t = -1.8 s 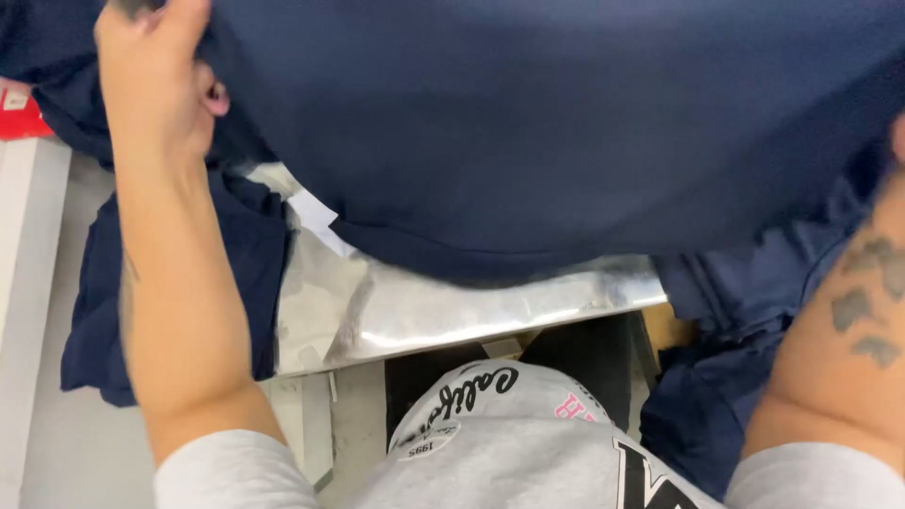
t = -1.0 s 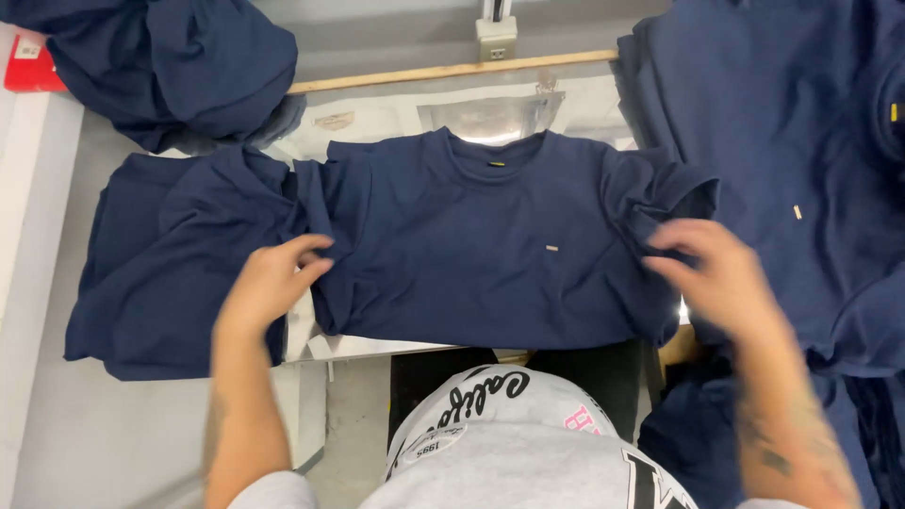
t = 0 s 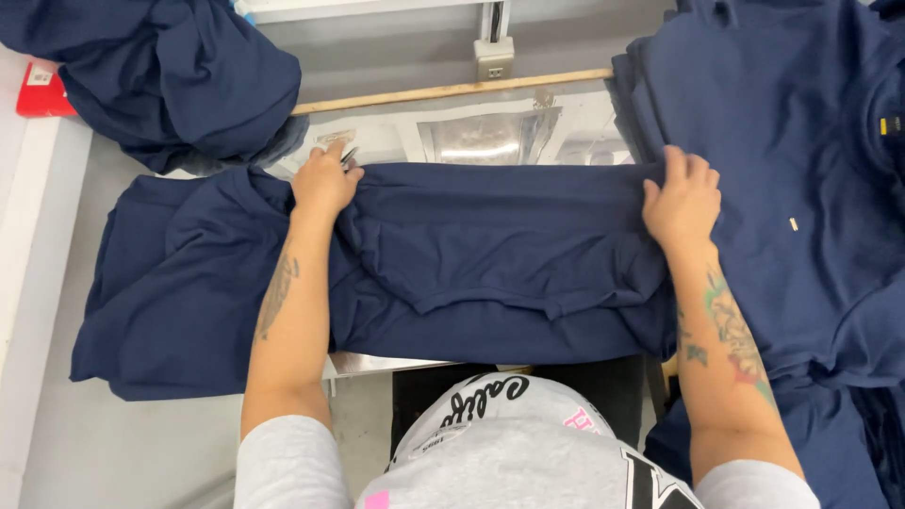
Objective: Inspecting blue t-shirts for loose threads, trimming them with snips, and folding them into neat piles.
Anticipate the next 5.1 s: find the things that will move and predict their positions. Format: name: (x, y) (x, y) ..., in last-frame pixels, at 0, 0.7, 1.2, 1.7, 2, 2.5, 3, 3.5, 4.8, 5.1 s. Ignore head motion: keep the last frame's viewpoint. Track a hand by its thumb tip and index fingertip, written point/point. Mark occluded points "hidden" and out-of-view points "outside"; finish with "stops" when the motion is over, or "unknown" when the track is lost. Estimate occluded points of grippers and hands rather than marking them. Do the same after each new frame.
pink thread snips: (348, 157) (339, 196) (340, 204) (334, 188) (310, 164) (309, 158) (318, 152) (384, 199) (362, 279) (341, 192)
left hand: (361, 174)/(350, 154) (336, 205)/(337, 198) (351, 208)/(336, 206) (352, 207)/(336, 196) (331, 185)/(331, 175) (331, 161)/(330, 162) (330, 162)/(322, 156) (380, 190)/(385, 166) (368, 304)/(373, 268) (354, 204)/(345, 179)
right hand: (642, 187)/(664, 152) (683, 216)/(672, 228) (652, 223)/(672, 223) (646, 198)/(661, 179) (660, 233)/(660, 198) (676, 183)/(683, 187) (678, 178)/(690, 181) (582, 216)/(610, 181) (598, 314)/(612, 279) (628, 215)/(644, 197)

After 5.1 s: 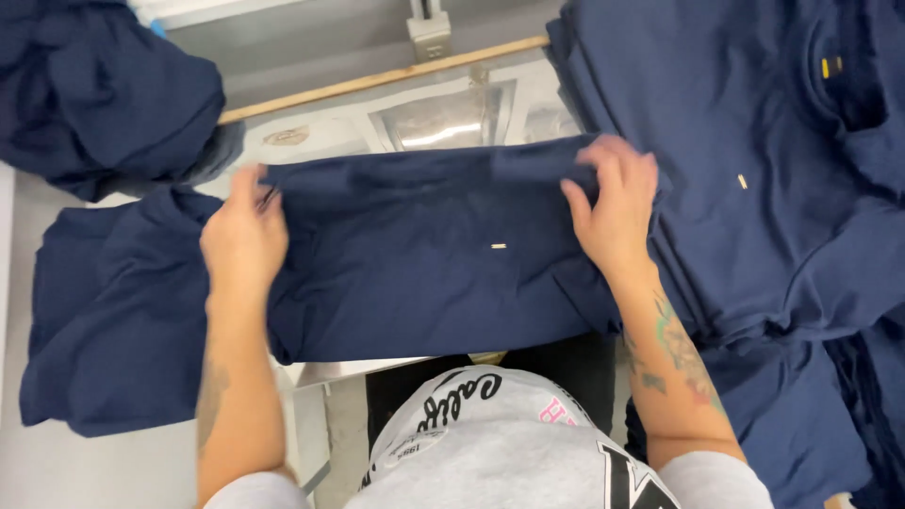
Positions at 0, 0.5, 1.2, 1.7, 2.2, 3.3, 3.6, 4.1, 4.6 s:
navy blue t-shirt: (441, 254) (447, 251) (464, 260) (444, 255) (435, 256) (453, 262) (453, 259) (444, 240) (429, 229)
pink thread snips: (266, 198) (355, 227) (457, 163) (486, 222) (483, 206) (392, 164) (364, 190) (387, 279) (383, 284)
left hand: (283, 209)/(268, 184) (350, 219)/(348, 207) (472, 167)/(475, 166) (501, 222)/(506, 210) (510, 206)/(503, 217) (397, 171)/(382, 151) (373, 192)/(372, 177) (406, 271)/(384, 236) (402, 270)/(398, 256)
right hand: (565, 189)/(577, 168) (511, 229)/(524, 190) (536, 159)/(538, 154) (536, 183)/(531, 181) (534, 208)/(534, 198) (535, 205)/(538, 201) (552, 200)/(560, 187) (417, 257)/(422, 257) (427, 259)/(432, 250)

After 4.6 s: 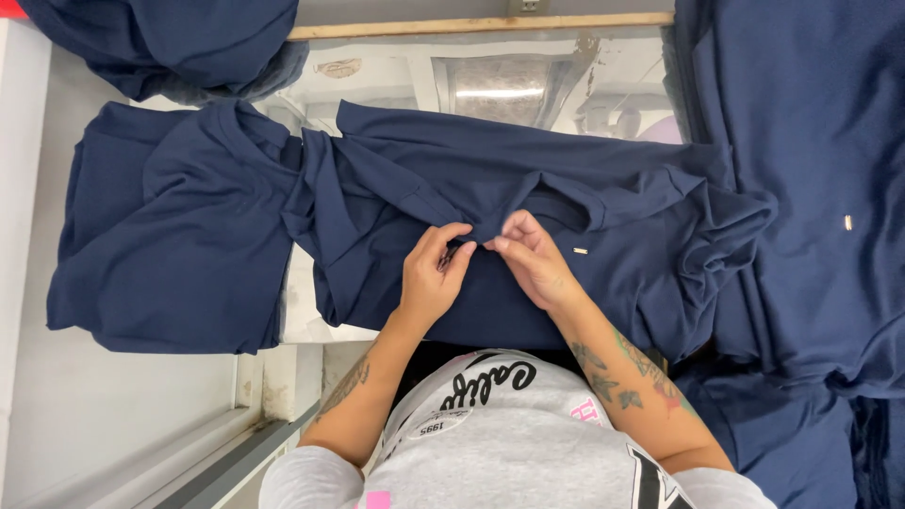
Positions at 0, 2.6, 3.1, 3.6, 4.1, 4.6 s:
navy blue t-shirt: (502, 205) (510, 231) (510, 231) (510, 231) (527, 247) (470, 221)
pink thread snips: (447, 256) (388, 205) (397, 204) (425, 196) (591, 158) hidden
left hand: (469, 245)/(469, 229) (391, 192)/(393, 183) (394, 194)/(396, 185) (418, 190)/(420, 181) (565, 169)/(583, 135) (559, 259)/(559, 217)

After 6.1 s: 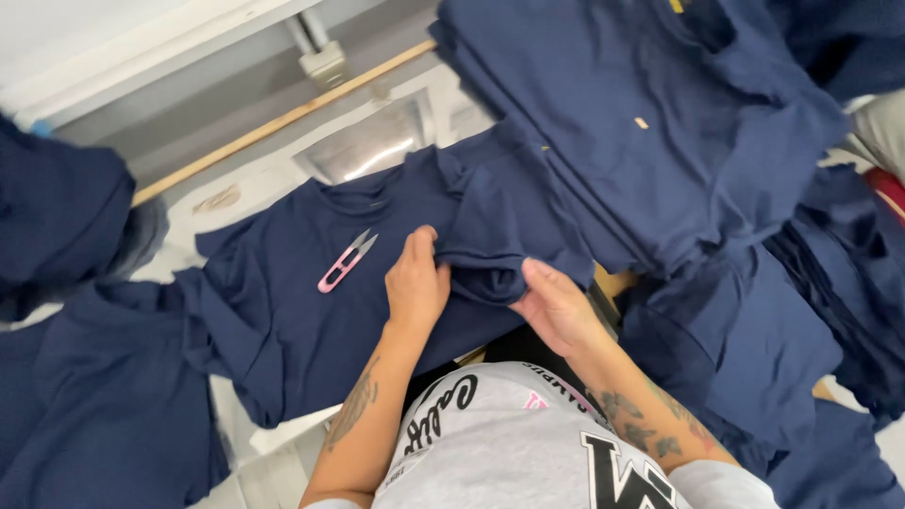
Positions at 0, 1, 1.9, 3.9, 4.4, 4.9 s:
navy blue t-shirt: (382, 283) (368, 287) (372, 288) (377, 254) (369, 257) (389, 235)
left hand: (444, 263)/(433, 239) (478, 290)/(463, 277) (473, 280)/(471, 280) unknown
right hand: (525, 267)/(505, 265) (493, 250)/(463, 247) (518, 228)/(501, 214) (411, 235)/(414, 192) (410, 240)/(411, 199) (365, 286)/(371, 260)

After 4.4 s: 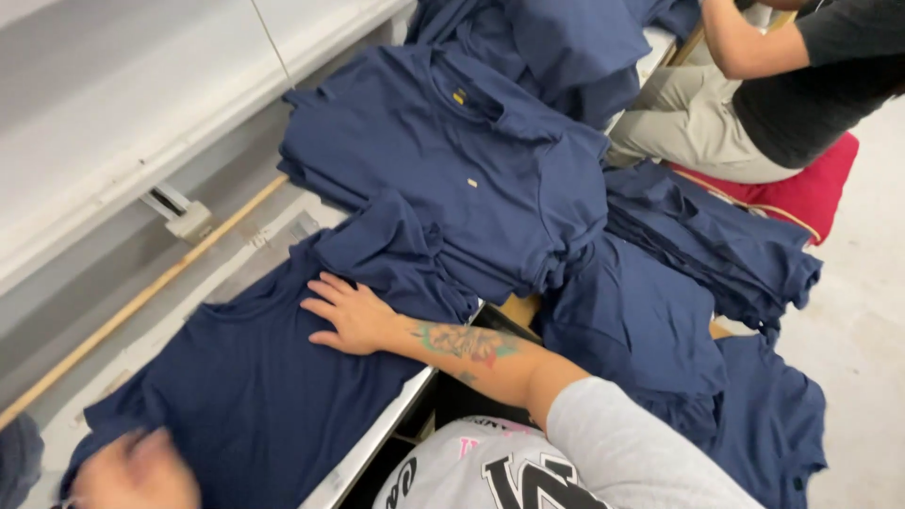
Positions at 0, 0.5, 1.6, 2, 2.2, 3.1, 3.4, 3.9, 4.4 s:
navy blue t-shirt: (276, 370) (295, 344) (305, 333) (306, 339) (312, 333) (319, 335) (302, 337) (316, 336) (303, 335)
pink thread snips: hidden hidden (218, 397) (224, 379) (239, 378) (238, 376) (235, 392) (231, 386) (238, 379)
left hand: (197, 413)/(187, 415) (252, 422)/(241, 411) (256, 385)/(244, 401) (239, 364)/(253, 389) (258, 362)/(261, 368) (281, 366)/(270, 346) (274, 377)/(255, 359) (262, 365)/(247, 352) (249, 383)/(221, 362)
right hand: (311, 339)/(301, 302) (275, 397)/(277, 372) (331, 373)/(325, 331) (349, 288)/(324, 293) (348, 291)/(333, 287) (342, 340)/(325, 352) (344, 280)/(321, 275) (373, 275)/(328, 260) (321, 313)/(305, 276)

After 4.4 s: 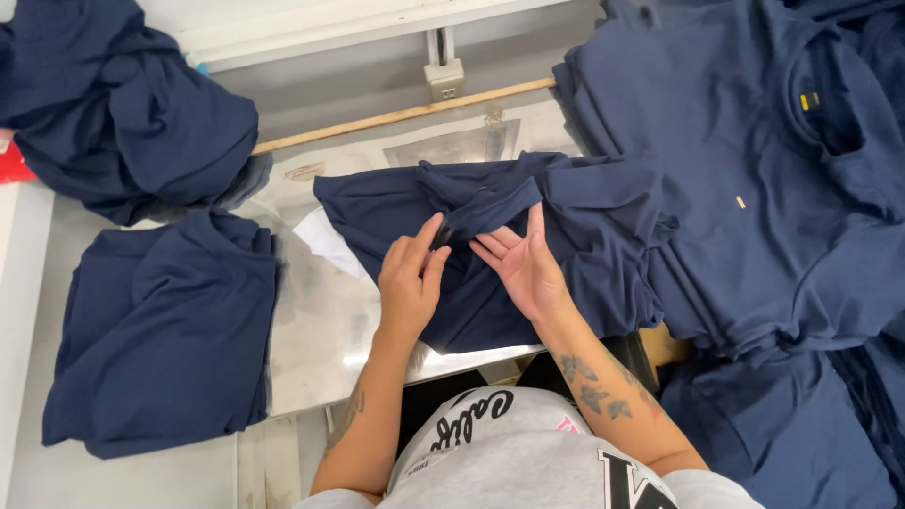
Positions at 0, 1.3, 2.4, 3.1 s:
pink thread snips: (440, 236) (462, 243) hidden hidden
left hand: (444, 245)/(438, 213) (456, 256)/(460, 231) (451, 254)/(456, 228) (455, 256)/(446, 229)
right hand: (541, 232)/(534, 187) (530, 244)/(530, 192) (529, 242)/(533, 192) (518, 250)/(524, 198)

